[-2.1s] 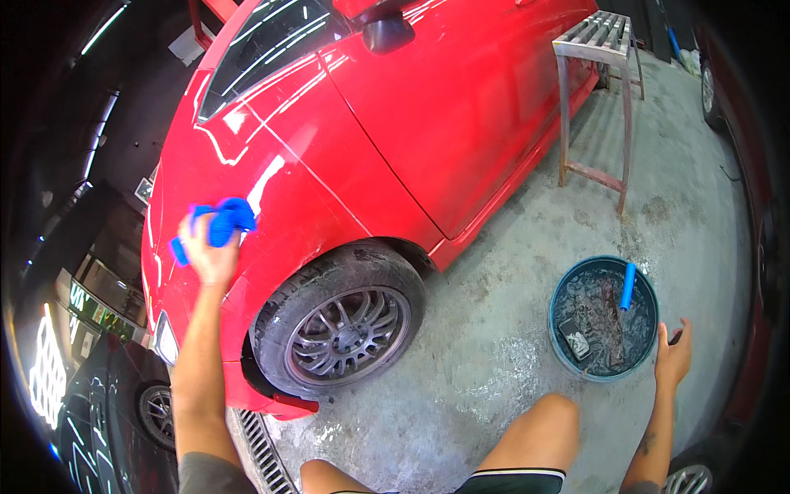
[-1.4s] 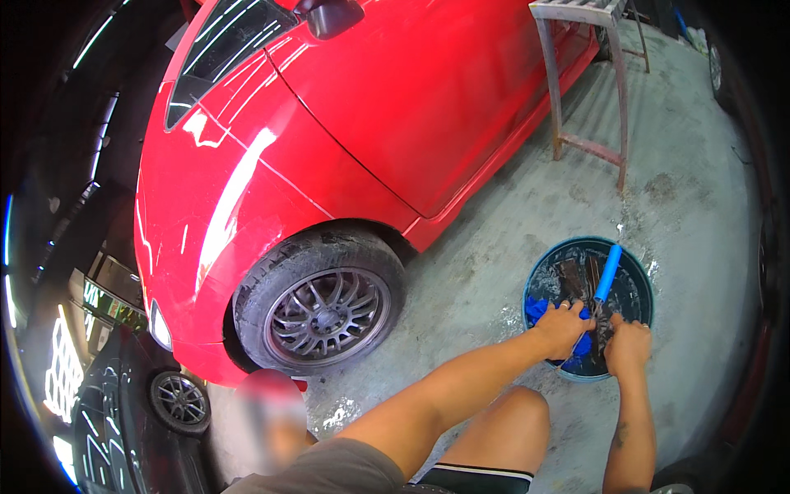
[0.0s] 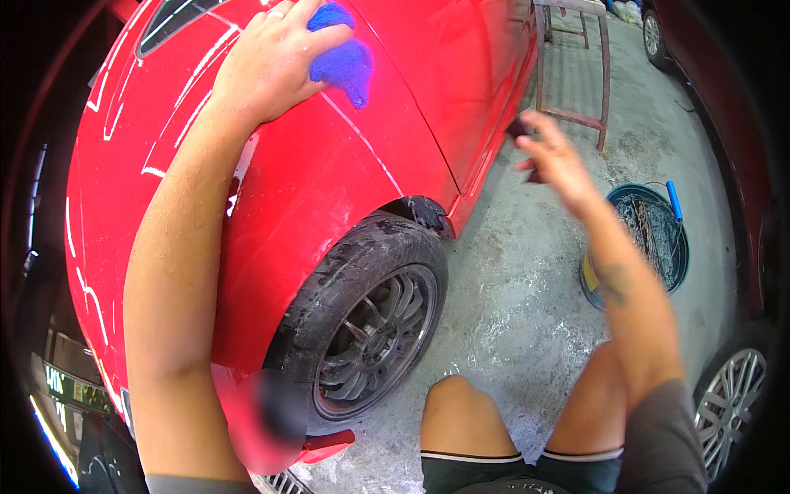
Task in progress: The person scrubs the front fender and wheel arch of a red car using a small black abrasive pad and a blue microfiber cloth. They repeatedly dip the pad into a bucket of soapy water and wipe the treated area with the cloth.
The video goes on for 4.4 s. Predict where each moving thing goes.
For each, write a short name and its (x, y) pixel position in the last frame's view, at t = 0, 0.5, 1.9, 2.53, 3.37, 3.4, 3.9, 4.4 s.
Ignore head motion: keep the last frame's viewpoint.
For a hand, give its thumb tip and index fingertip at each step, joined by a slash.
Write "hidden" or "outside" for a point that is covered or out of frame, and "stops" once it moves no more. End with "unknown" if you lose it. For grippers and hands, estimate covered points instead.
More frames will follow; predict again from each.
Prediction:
blue microfiber cloth: (341, 56) (324, 64) (330, 78) (318, 78) (307, 77) (307, 78) (307, 80) (316, 78)
thin black abrasive pad: (523, 142) (459, 215) (441, 207) (425, 239) (422, 251) (422, 252) (443, 238) (431, 216)
left hand: (319, 72)/(336, 35) (297, 81)/(328, 37) (298, 96)/(331, 52) (294, 92)/(322, 47) (289, 91)/(311, 47) (289, 91)/(311, 47) (289, 91)/(311, 49) (299, 92)/(322, 48)
right hand: (527, 147)/(522, 130) (459, 218)/(451, 217) (426, 210)/(434, 202) (432, 228)/(450, 206) (429, 235)/(442, 210) (428, 236)/(442, 210) (450, 231)/(440, 224) (426, 218)/(436, 210)

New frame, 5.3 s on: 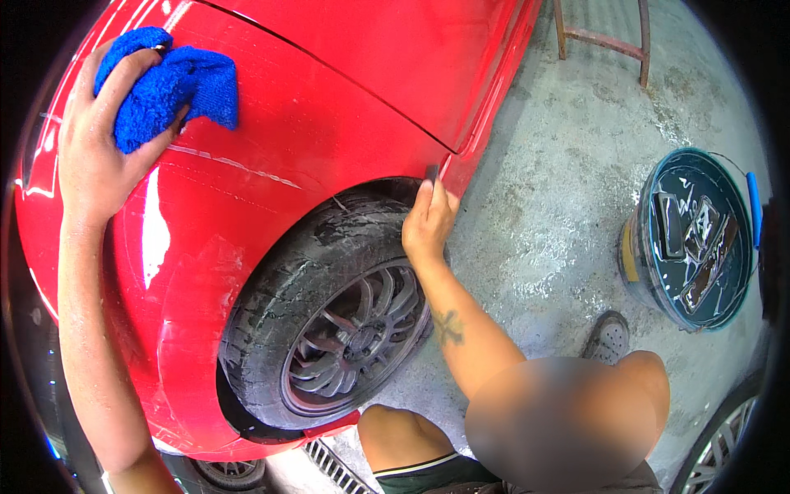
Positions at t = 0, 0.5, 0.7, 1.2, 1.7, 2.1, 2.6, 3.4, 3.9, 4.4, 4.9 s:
blue microfiber cloth: (167, 86) (169, 87) (159, 91) (155, 98) (160, 100) (297, 53) (709, 256) (686, 278) stops
thin black abrasive pad: (431, 177) (443, 226) (438, 232) (427, 247) (459, 209) (555, 39) (728, 164) (608, 188) (596, 212) (599, 195) (604, 196)
black sanding block: (669, 226) (669, 226) (669, 226) (669, 226) (669, 226) (669, 226) (669, 226) (669, 201) (692, 173) (622, 206) (626, 211)
left hand: (162, 113)/(152, 50) (155, 112)/(147, 54) (147, 115)/(139, 60) (149, 119)/(138, 62) (144, 121)/(139, 65) (288, 82)/(293, 12) (698, 280)/(711, 235) (592, 169)/(609, 185) (581, 192)/(594, 187) (577, 187)/(591, 174) (585, 196)/(595, 177)
right hand: (424, 185)/(435, 172) (443, 216)/(452, 178) (431, 214)/(444, 164) (426, 231)/(435, 179) (466, 192)/(465, 191) (570, 54)/(573, 51) (740, 177)/(738, 174) (659, 228)/(681, 201) (684, 185)/(700, 159) (623, 233)/(617, 184) (627, 234)/(620, 186)

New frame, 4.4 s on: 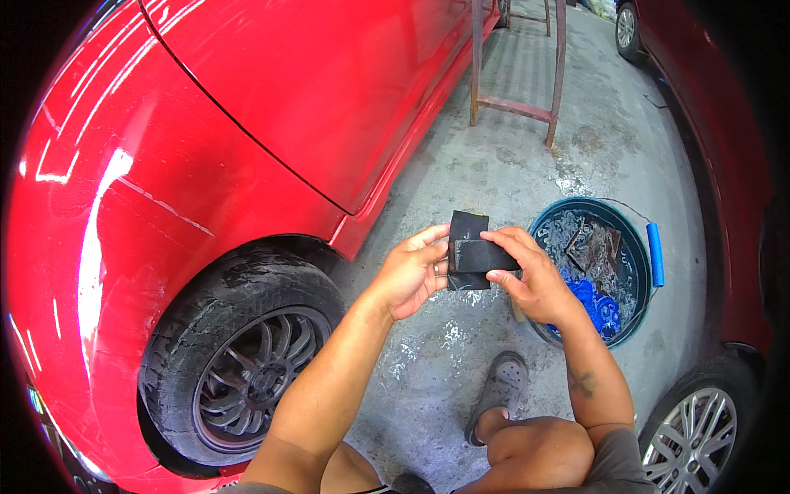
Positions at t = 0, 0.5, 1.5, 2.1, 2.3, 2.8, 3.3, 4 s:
blue microfiber cloth: (592, 310) (592, 310) (592, 310) (587, 285) (611, 239) (583, 221) (247, 109) (74, 140)
thin black abrasive pad: (468, 247) (473, 247) (584, 252) (623, 233) (623, 224) (624, 195) (434, 175) (327, 241)
black sanding block: (486, 254) (491, 259) (587, 254) (623, 237) (623, 227) (624, 197) (435, 184) (321, 247)
left hand: (447, 242)/(463, 230) (454, 249)/(467, 232) (574, 263)/(564, 229) (587, 273)/(587, 265) (614, 232)/(616, 213) (554, 190)/(573, 192) (259, 89)/(267, 62) (66, 133)/(66, 88)
right hand: (492, 278)/(485, 236) (497, 278)/(488, 238) (594, 264)/(592, 228) (615, 234)/(625, 218) (623, 237)/(615, 226) (622, 212)/(611, 196) (424, 168)/(429, 158) (316, 232)/(328, 243)

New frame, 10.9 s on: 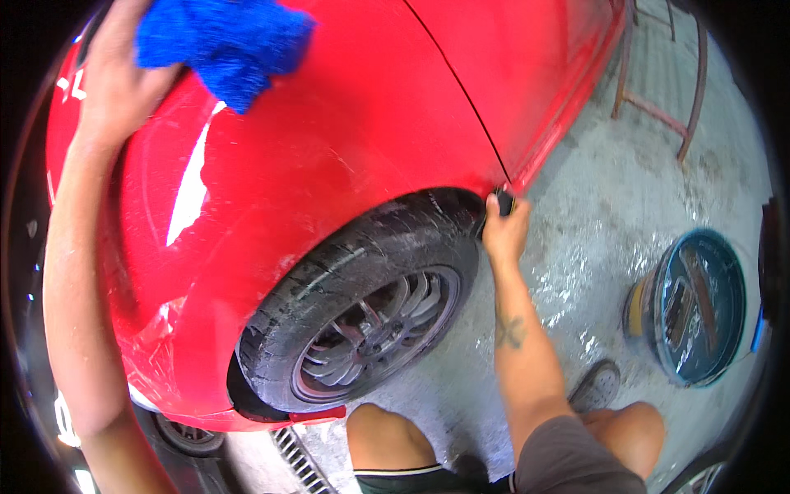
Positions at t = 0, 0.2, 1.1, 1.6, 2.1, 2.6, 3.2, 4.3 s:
blue microfiber cloth: (228, 43) (280, 34) (474, 49) (470, 54) (474, 65) (474, 68) stops
thin black abrasive pad: (501, 203) (510, 199) (509, 209) (500, 206) (491, 247) (493, 251) (502, 219) (499, 195)
black sanding block: (495, 211) (502, 209) (503, 219) (494, 216) (495, 252) (497, 255) (497, 224) (493, 203)
left hand: (187, 28)/outside (267, 25)/outside (466, 109)/(479, 100) (462, 107)/(475, 99) (475, 109)/(476, 97) (456, 104)/(474, 97) (454, 104)/(478, 96) (455, 105)/(484, 96)
right hand: (488, 201)/(512, 201) (495, 196)/(516, 199) (498, 200)/(518, 205) (490, 200)/(513, 201) (482, 239)/(509, 194) (487, 240)/(496, 200) (507, 207)/(504, 209) (494, 190)/(500, 200)

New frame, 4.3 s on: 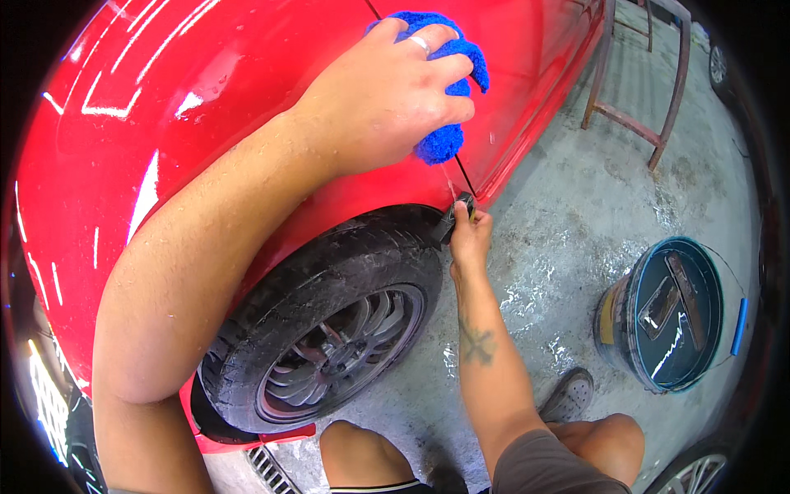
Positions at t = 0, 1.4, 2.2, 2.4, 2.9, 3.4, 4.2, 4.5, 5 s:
blue microfiber cloth: (442, 80) (483, 102) (649, 348) (674, 318) outside outside outside (256, 8) (268, 5)
thin black abrasive pad: (460, 210) (692, 292) (684, 312) (693, 308) (716, 229) (499, 219) (469, 193) (374, 193) (447, 188)
black sanding block: (454, 217) (684, 318) hidden hidden hidden (692, 343) stops
left hand: (415, 120)/(446, 110) (466, 131)/(497, 119) (638, 357)/(643, 340) (670, 321)/(672, 301) outside unknown
right hand: (456, 205)/(462, 214) (686, 296)/(704, 268) (706, 298)/(698, 294) (711, 299)/(709, 292) (724, 241)/(728, 222) (490, 221)/(496, 222) (461, 185)/(472, 177) (367, 181)/(406, 143) (433, 192)/(458, 175)

